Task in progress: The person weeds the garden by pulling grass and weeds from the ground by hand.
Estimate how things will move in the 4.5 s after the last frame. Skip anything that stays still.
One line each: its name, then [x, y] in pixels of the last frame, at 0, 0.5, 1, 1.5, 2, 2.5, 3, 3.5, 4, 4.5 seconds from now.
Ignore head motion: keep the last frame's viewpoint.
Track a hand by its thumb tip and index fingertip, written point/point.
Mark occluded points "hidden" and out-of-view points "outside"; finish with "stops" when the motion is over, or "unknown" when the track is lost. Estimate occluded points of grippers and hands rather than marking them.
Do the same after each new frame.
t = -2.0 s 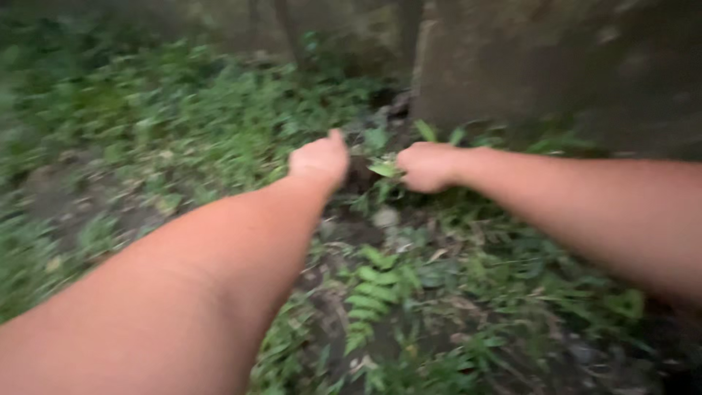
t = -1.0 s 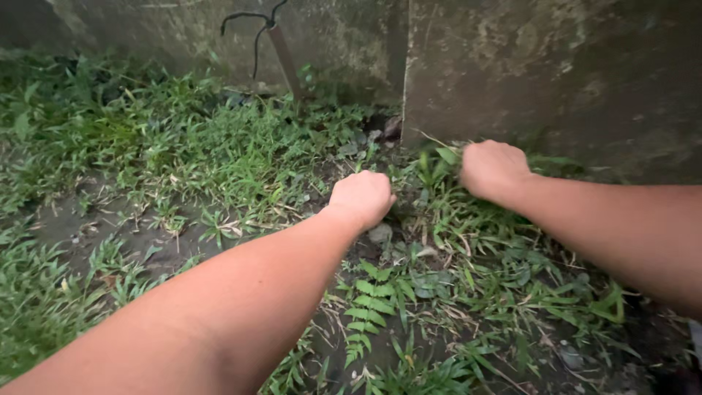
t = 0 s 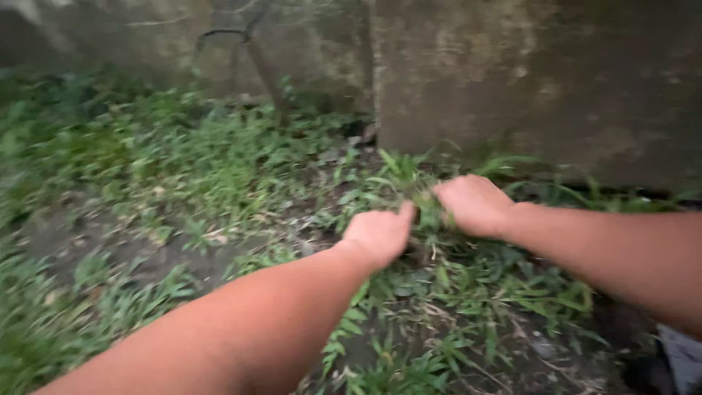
bunch of leafy green weeds: [432, 202] [438, 210] [445, 185] [424, 203] [409, 180] [357, 211] [358, 214] [353, 217] stops
clump of grass with roots and dry stalks: [410, 239] [408, 242] [413, 249] [399, 224] [324, 213] [268, 222] [261, 219] [306, 218] [313, 243] [258, 252]
left hand: [397, 227]/[401, 210] [397, 236]/[394, 240] [397, 249]/[398, 246] [391, 226]/[385, 224] [300, 209]/[298, 186] [256, 211]/[267, 194] [247, 225]/[246, 218] [306, 236]/[283, 233] [299, 255]/[311, 244] [240, 258]/[237, 254]
right hand: [454, 211]/[452, 205] [449, 214]/[436, 203] [464, 193]/[466, 188] [447, 217]/[431, 205] [428, 194]/[420, 171] [377, 231]/[360, 210] [378, 235]/[362, 214] [369, 236]/[355, 213] [365, 235]/[350, 215] [361, 235]/[344, 212]

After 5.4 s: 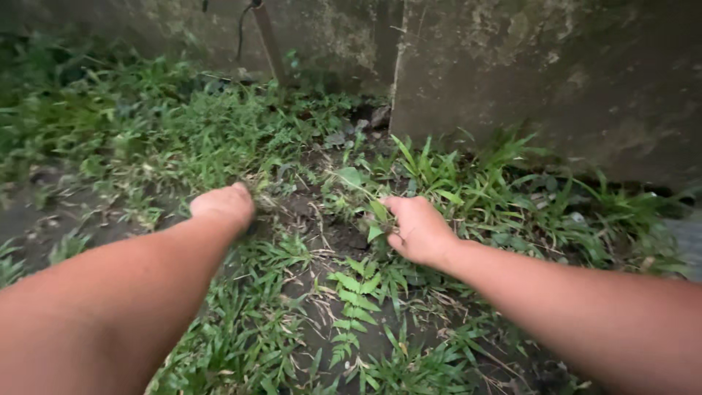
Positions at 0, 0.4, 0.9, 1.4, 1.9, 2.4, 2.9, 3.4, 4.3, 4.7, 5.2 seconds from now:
bunch of leafy green weeds: [376, 211] [367, 198] [364, 182] [282, 196] [302, 193] [331, 150] [336, 148] [331, 98] [348, 127] [363, 142] [336, 103]
clump of grass with roots and dry stalks: [257, 202] [281, 179] [270, 188] [273, 234] [292, 231] [319, 215] [320, 191] [295, 148] [371, 173] [339, 169] [324, 149]
left hand: [240, 199]/[238, 198] [267, 170]/[269, 163] [253, 187]/[251, 180] [265, 243]/[266, 241] [286, 245]/[277, 234] [314, 231]/[311, 224] [311, 192]/[310, 186] [286, 145]/[286, 153] [364, 172]/[363, 176] [328, 170]/[328, 169] [313, 147]/[312, 153]
right hand: [393, 233]/[378, 210] [388, 218]/[369, 204] [386, 197]/[372, 182] [302, 190]/[273, 177] [322, 188]/[324, 183] [350, 143]/[351, 143] [361, 153]/[360, 149] [353, 107]/[356, 104] [364, 138]/[369, 131] [378, 147]/[384, 145] [331, 111]/[350, 108]

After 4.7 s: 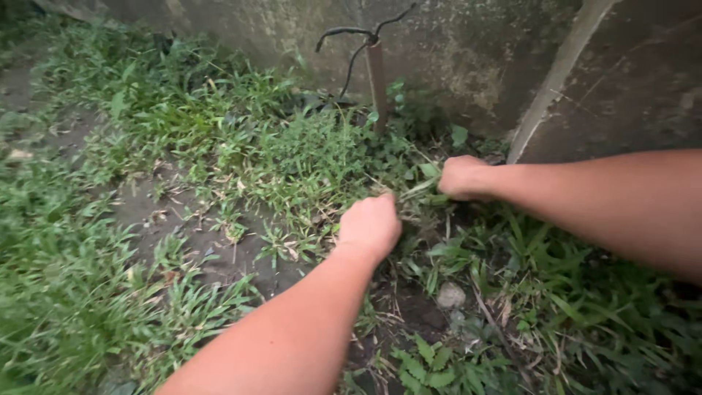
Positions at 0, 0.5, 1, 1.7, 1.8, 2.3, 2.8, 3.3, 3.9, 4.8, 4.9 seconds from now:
bunch of leafy green weeds: [432, 179] [411, 140] [413, 145] [391, 176] [388, 181] [396, 184] [385, 164] [400, 183] [402, 144] [409, 185] [406, 184]
clump of grass with roots and dry stalks: [399, 213] [387, 185] [387, 172] [351, 185] [363, 206] [368, 164] [355, 172] [336, 172] [380, 183] [368, 159] [368, 162]
left hand: [387, 213]/[387, 209] [377, 181]/[374, 185] [375, 171]/[375, 168] [347, 190]/[343, 194] [360, 212]/[358, 215] [359, 158]/[367, 129] [346, 166]/[352, 162] [319, 164]/[319, 168] [369, 185]/[376, 172] [360, 155]/[360, 159] [361, 161]/[360, 165]
right hand: [447, 188]/[455, 186] [403, 149]/[425, 146] [415, 146]/[431, 144] [411, 180]/[412, 175] [414, 184]/[416, 180] [425, 193]/[426, 189] [398, 161]/[395, 153] [424, 183]/[415, 181] [420, 163]/[413, 117] [431, 189]/[421, 182] [429, 193]/[423, 185]

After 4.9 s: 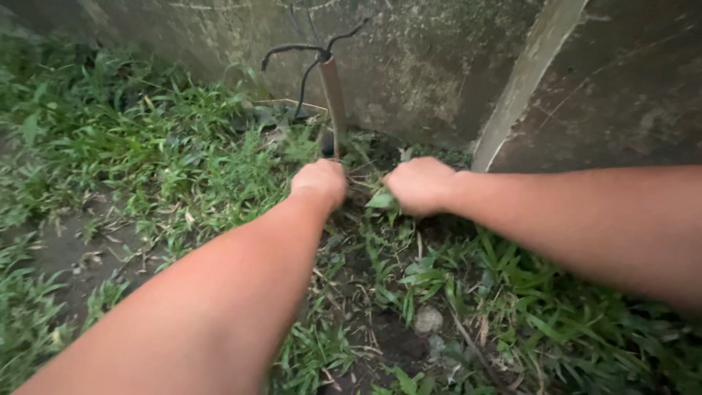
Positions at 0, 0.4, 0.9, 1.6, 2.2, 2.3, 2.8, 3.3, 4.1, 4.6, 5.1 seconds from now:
bunch of leafy green weeds: [383, 197] [381, 169] [361, 209] [381, 198] [349, 186] [354, 177] [345, 176] [349, 159] [404, 157] [381, 199] [381, 182]
clump of grass with roots and dry stalks: [342, 176] [326, 197] [328, 166] [322, 185] [290, 190] [309, 211] [317, 212] [315, 221] [310, 176] [312, 193] [332, 213]
left hand: [334, 175]/[334, 178] [314, 203]/[314, 206] [312, 151]/[317, 135] [313, 186]/[313, 189] [271, 186]/[269, 186] [289, 212]/[288, 205] [300, 230]/[302, 221] [296, 232]/[299, 233] [296, 171]/[295, 174] [288, 195]/[287, 186] [315, 222]/[311, 223]
right hand: [408, 207]/[401, 198] [406, 167]/[403, 153] [392, 219]/[380, 217] [396, 202]/[384, 192] [369, 180]/[353, 172] [369, 169]/[366, 161] [364, 175]/[341, 154] [365, 153]/[365, 145] [428, 158]/[425, 132] [402, 204]/[398, 197] [394, 190]/[368, 175]

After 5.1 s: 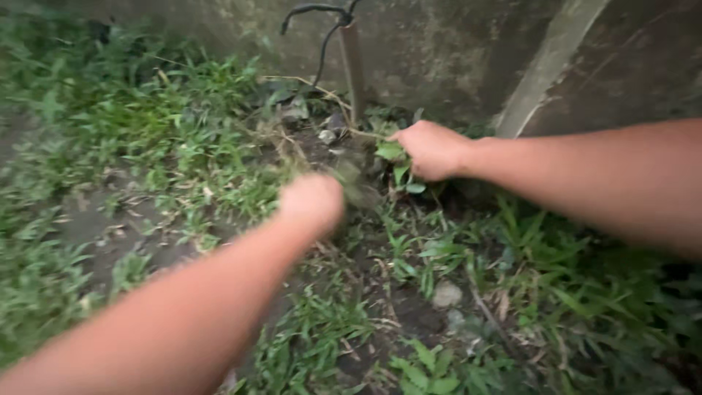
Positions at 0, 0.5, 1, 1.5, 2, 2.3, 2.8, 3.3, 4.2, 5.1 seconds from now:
bunch of leafy green weeds: [396, 159] [395, 205] [397, 263] [405, 228] [403, 264] [390, 150] [428, 143] [393, 164] [379, 144] [400, 118]
clump of grass with roots and dry stalks: [344, 191] [281, 175] [325, 161] [286, 161] [358, 180] [375, 216] [374, 173] [362, 180] [340, 204] [363, 200]
left hand: [327, 200]/[322, 201] [280, 178]/[257, 167] [311, 177]/[310, 171] [276, 169]/[272, 164] [357, 195]/[333, 186] [352, 227]/[347, 223] [348, 180]/[347, 165] [350, 183]/[348, 185] [333, 214]/[333, 216] [354, 209]/[351, 202]
right hand: [409, 167]/[383, 151] [412, 222]/[411, 216] [403, 276]/[401, 266] [419, 245]/[421, 239] [431, 281]/[414, 274] [414, 160]/[419, 151] [453, 152]/[450, 147] [417, 182]/[416, 178] [394, 145]/[395, 132] [418, 117]/[416, 106]

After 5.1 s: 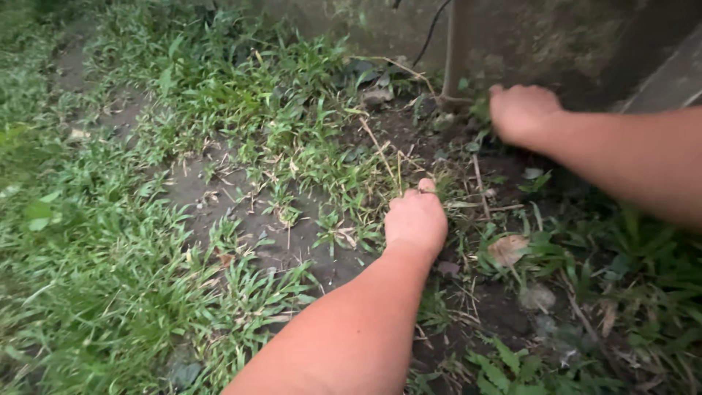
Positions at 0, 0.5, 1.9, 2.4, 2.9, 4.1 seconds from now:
bunch of leafy green weeds: [483, 112] [490, 119] [510, 137] [484, 136] [459, 195] [551, 171]
clump of grass with roots and dry stalks: [437, 193] [421, 196] [398, 157] [466, 210] [396, 169] [570, 213]
left hand: [427, 202]/[423, 195] [412, 200]/[408, 195] [392, 180]/[383, 177] [457, 226]/[443, 214] [388, 185]/[376, 186] [538, 230]/[535, 191]
right hand: [504, 111]/[502, 100] [516, 120]/[515, 111] [534, 142]/[535, 141] [510, 150]/[514, 142] [490, 216]/[492, 207] [496, 172]/[497, 187]

